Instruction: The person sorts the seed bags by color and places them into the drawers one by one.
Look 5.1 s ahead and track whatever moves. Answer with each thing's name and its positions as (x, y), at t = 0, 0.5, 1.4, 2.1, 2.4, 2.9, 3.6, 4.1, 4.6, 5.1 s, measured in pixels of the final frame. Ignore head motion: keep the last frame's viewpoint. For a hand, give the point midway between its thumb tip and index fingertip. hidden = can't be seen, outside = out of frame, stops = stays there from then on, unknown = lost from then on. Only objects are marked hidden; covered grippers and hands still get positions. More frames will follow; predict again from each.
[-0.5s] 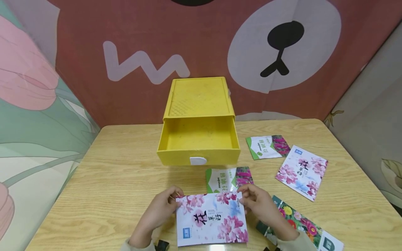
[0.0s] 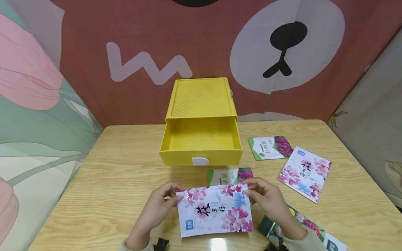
white seed bag with pink blossoms: (214, 210) (213, 202) (210, 186) (211, 174) (211, 167) (211, 159) (210, 152) (208, 145) (207, 141) (206, 143)
left hand: (184, 194) (180, 186) (173, 171) (171, 159) (171, 153) (171, 144) (168, 136) (166, 130) (162, 126) (162, 125)
right hand: (245, 187) (248, 178) (250, 165) (251, 153) (253, 146) (255, 138) (254, 132) (254, 126) (254, 120) (254, 119)

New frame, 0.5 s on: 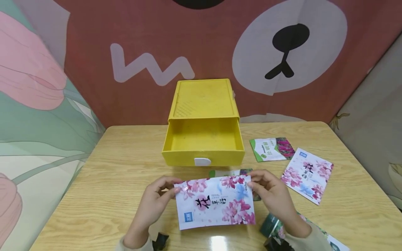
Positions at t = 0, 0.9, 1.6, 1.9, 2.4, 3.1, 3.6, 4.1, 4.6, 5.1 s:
white seed bag with pink blossoms: (215, 202) (212, 187) (213, 174) (214, 167) (214, 159) (212, 152) (211, 145) (209, 140) stops
left hand: (182, 186) (175, 171) (174, 159) (174, 153) (174, 144) (171, 137) (169, 131) (165, 127) stops
right hand: (250, 179) (253, 166) (254, 154) (256, 147) (258, 139) (257, 133) (257, 127) (256, 121) stops

